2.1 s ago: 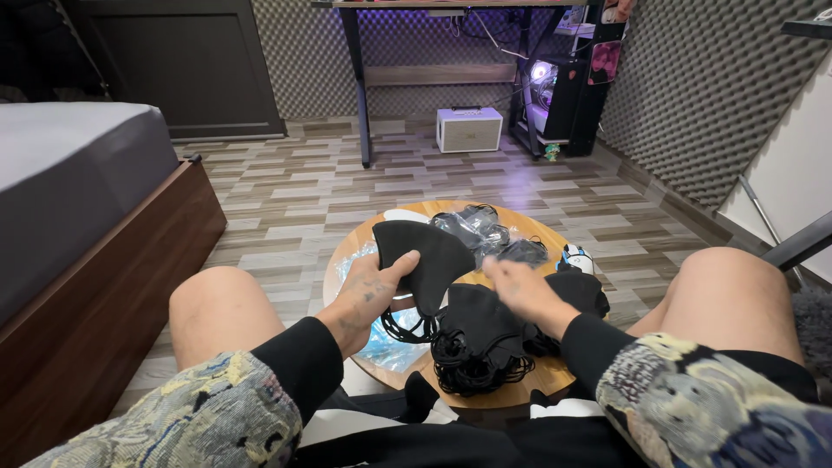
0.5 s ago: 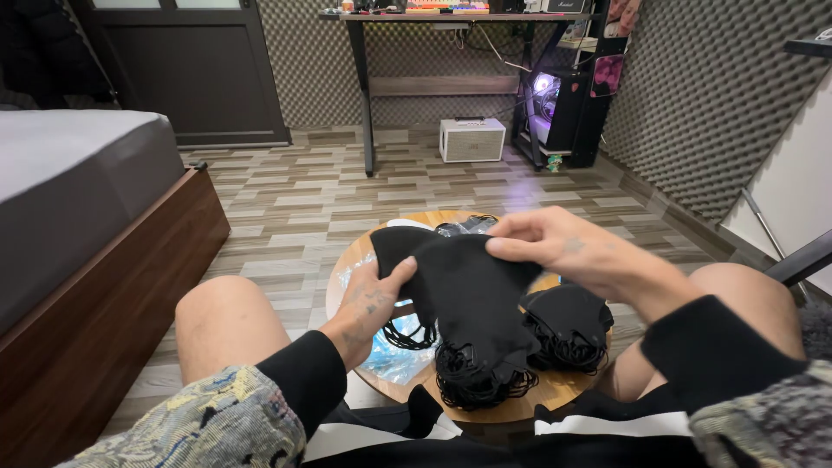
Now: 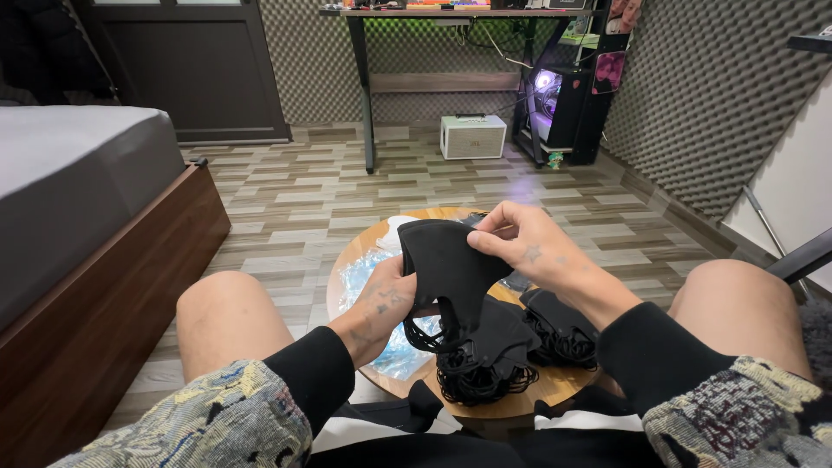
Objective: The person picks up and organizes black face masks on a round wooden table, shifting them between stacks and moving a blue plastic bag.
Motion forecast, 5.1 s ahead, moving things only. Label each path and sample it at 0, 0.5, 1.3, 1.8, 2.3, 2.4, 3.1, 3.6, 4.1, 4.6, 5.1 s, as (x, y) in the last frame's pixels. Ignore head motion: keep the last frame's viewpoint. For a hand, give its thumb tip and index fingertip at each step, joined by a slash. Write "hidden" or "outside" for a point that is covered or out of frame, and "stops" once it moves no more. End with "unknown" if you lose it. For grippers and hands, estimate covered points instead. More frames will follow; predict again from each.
stack of black face masks: (439, 266) (450, 265) (456, 274) (437, 269) (437, 260) (438, 259) (425, 266) (439, 279) (447, 279) (456, 278) (448, 278)
black face mask: (499, 330) (499, 330) (499, 330) (499, 330) (478, 323) (479, 323) (504, 283) (456, 272) (458, 276) hidden hidden
left hand: (454, 253)/(453, 278) (445, 240)/(458, 263) (418, 210)/(430, 226) (432, 248)/(431, 265) (429, 236)/(427, 252) (429, 237)/(429, 254) (416, 239)/(413, 249) (448, 261)/(449, 269) (441, 235)/(449, 273) (417, 221)/(431, 235) (414, 216)/(434, 229)
right hand: (472, 244)/(479, 239) (467, 237)/(467, 229) (475, 248)/(462, 244) (490, 239)/(478, 253) (486, 333)/(497, 301) (489, 331)/(499, 305) (520, 263)/(521, 253) (458, 253)/(459, 245) (460, 250)/(467, 244) (475, 247)/(464, 247) (463, 252)/(451, 253)

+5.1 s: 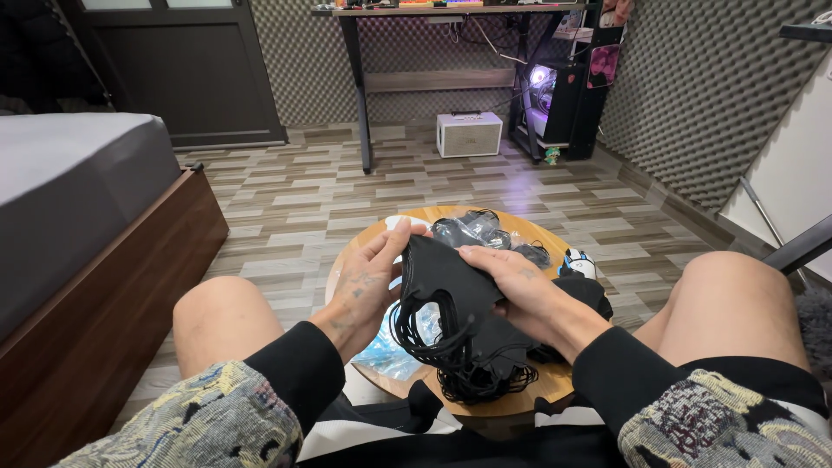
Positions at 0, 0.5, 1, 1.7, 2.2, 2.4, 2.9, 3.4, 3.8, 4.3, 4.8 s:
stack of black face masks: (445, 279) (446, 278) (431, 274) (424, 268) (420, 271) (414, 257) (443, 276) (452, 280) (454, 283) (453, 284) (417, 272)
black face mask: (499, 341) (499, 341) (479, 325) (489, 314) (521, 327) (470, 312) (462, 277) (457, 282) hidden hidden hidden
left hand: (408, 218)/(429, 230) (452, 263)/(446, 277) (427, 258)/(420, 268) (422, 257)/(414, 264) (418, 257)/(410, 261) (428, 259)/(424, 272) (446, 248)/(453, 272) (442, 251)/(449, 269) (411, 231)/(419, 233) (406, 227)/(420, 245) (415, 252)/(408, 268)
right hand: (460, 252)/(448, 254) (469, 237)/(456, 248) (489, 329)/(502, 303) (505, 290)/(509, 284) (520, 292)/(522, 289) (470, 276)/(472, 276) (463, 255)/(475, 249) (472, 250)/(468, 269) (479, 256)/(468, 272) (482, 261)/(469, 276) (490, 288)/(497, 283)

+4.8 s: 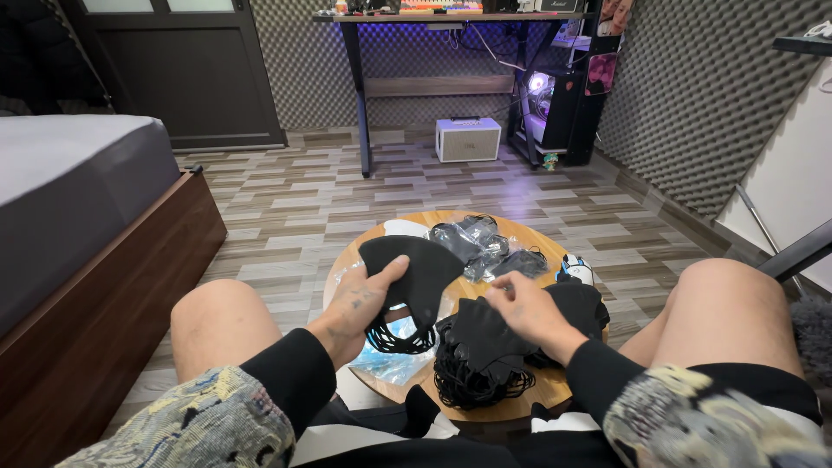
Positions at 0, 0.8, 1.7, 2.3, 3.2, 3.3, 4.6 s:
stack of black face masks: (416, 273) (424, 276) (410, 268) (441, 285) (450, 284) (450, 284) (431, 280)
black face mask: (489, 330) (486, 326) (460, 297) (451, 281) hidden hidden hidden
black face mask: hidden hidden hidden (499, 342) (499, 342) (499, 342) (482, 328)
left hand: (414, 253)/(407, 270) (422, 258)/(414, 273) (437, 271)/(435, 284) (413, 229)/(448, 276) (416, 236)/(425, 241) (415, 234)/(426, 240) (426, 262)/(420, 270)
right hand: (488, 291)/(495, 286) (497, 319)/(505, 309) (460, 262)/(454, 263) (463, 262)/(472, 262) (469, 260)/(460, 274) (469, 260)/(459, 273) (489, 341)/(504, 309)

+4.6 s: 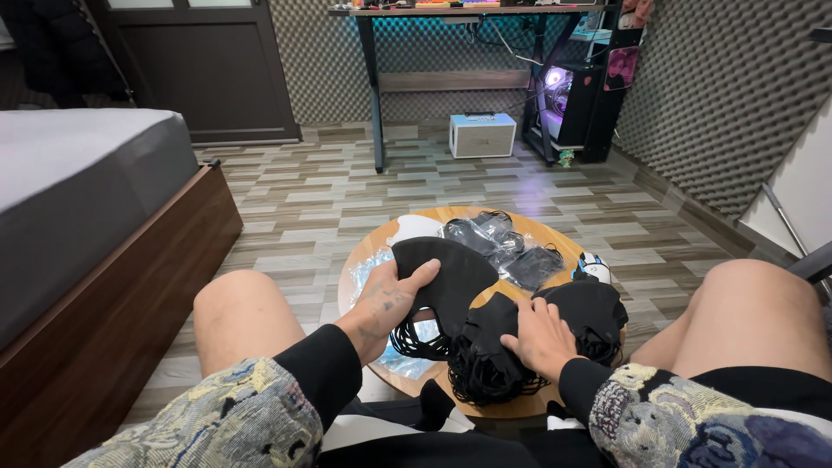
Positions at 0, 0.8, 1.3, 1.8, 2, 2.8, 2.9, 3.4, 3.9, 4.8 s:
stack of black face masks: (447, 276) (443, 274) (438, 269) (436, 269) (433, 267) (464, 280) (464, 282) (470, 270) (470, 272) (449, 266)
black face mask: (497, 325) (527, 284) (529, 288) (554, 254) (579, 276) (475, 275) (476, 277) hidden hidden hidden
left hand: (444, 257)/(437, 266) (442, 257)/(433, 267) (438, 250)/(430, 259) (433, 251)/(424, 260) (432, 246)/(421, 253) (449, 235)/(471, 266) (448, 231)/(477, 263) (441, 215)/(440, 221) (439, 215)/(451, 231) (438, 252)/(438, 268)
right hand: (504, 338)/(518, 306) (532, 256)/(530, 254) (538, 259)/(534, 259) (581, 239)/(576, 234) (574, 241)/(566, 236) (463, 250)/(479, 240) (463, 249)/(480, 240) (490, 239)/(485, 256) (488, 245)/(479, 263) (541, 373)/(555, 336)

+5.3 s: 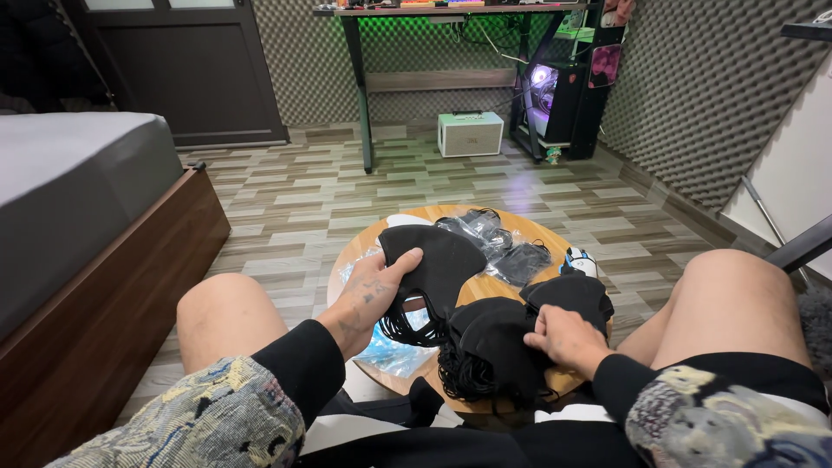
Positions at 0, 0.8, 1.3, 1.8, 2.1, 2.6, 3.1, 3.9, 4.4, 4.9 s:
stack of black face masks: (435, 263) (420, 257) (438, 274) (454, 274) (453, 273) (459, 276) (461, 266) (477, 307) (485, 304) (488, 303)
black face mask: (510, 341) (525, 299) (459, 270) (463, 271) (459, 272) hidden hidden hidden hidden hidden
clear plastic bag with blue print: hidden hidden hidden hidden hidden hidden (378, 295) (382, 321) (385, 312) (387, 314)
left hand: (423, 250)/(425, 264) (411, 243)/(411, 252) (440, 258)/(443, 273) (434, 229)/(450, 263) (446, 246)/(443, 257) (423, 225)/(432, 232) (455, 268)/(441, 259) (362, 339)/(352, 339) (379, 333)/(355, 337) (379, 333)/(362, 331)
right hand: (525, 340)/(539, 338) (524, 264)/(522, 266) (470, 244)/(475, 239) (473, 244)/(481, 244) (472, 241)/(470, 248) (475, 250)/(464, 253) (484, 239)/(482, 240) (488, 295)/(503, 311) (494, 292)/(507, 313) (500, 289)/(507, 309)

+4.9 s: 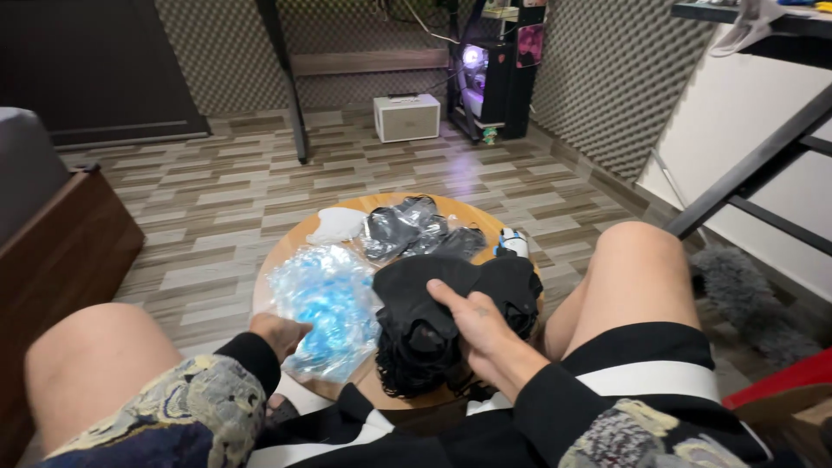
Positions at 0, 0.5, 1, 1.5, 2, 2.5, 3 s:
stack of black face masks: (421, 296) (423, 282) (385, 325) (415, 252) (396, 264) (388, 297) (378, 328)
clear plastic bag with blue print: (325, 316) (320, 250) (323, 285) (326, 301) (329, 314) (359, 307) (371, 314)
left hand: (318, 337)/(300, 337) (318, 258)/(323, 255) (292, 260)/(310, 261) (334, 289)/(330, 274) (344, 294)/(341, 282) (362, 293)/(360, 275) (364, 283)/(343, 218)
right hand: (431, 282)/(442, 300) (427, 263)/(422, 293) (392, 312)/(390, 326) (412, 248)/(415, 237) (384, 261)/(383, 255) (373, 302)/(380, 290) (390, 300)/(389, 301)

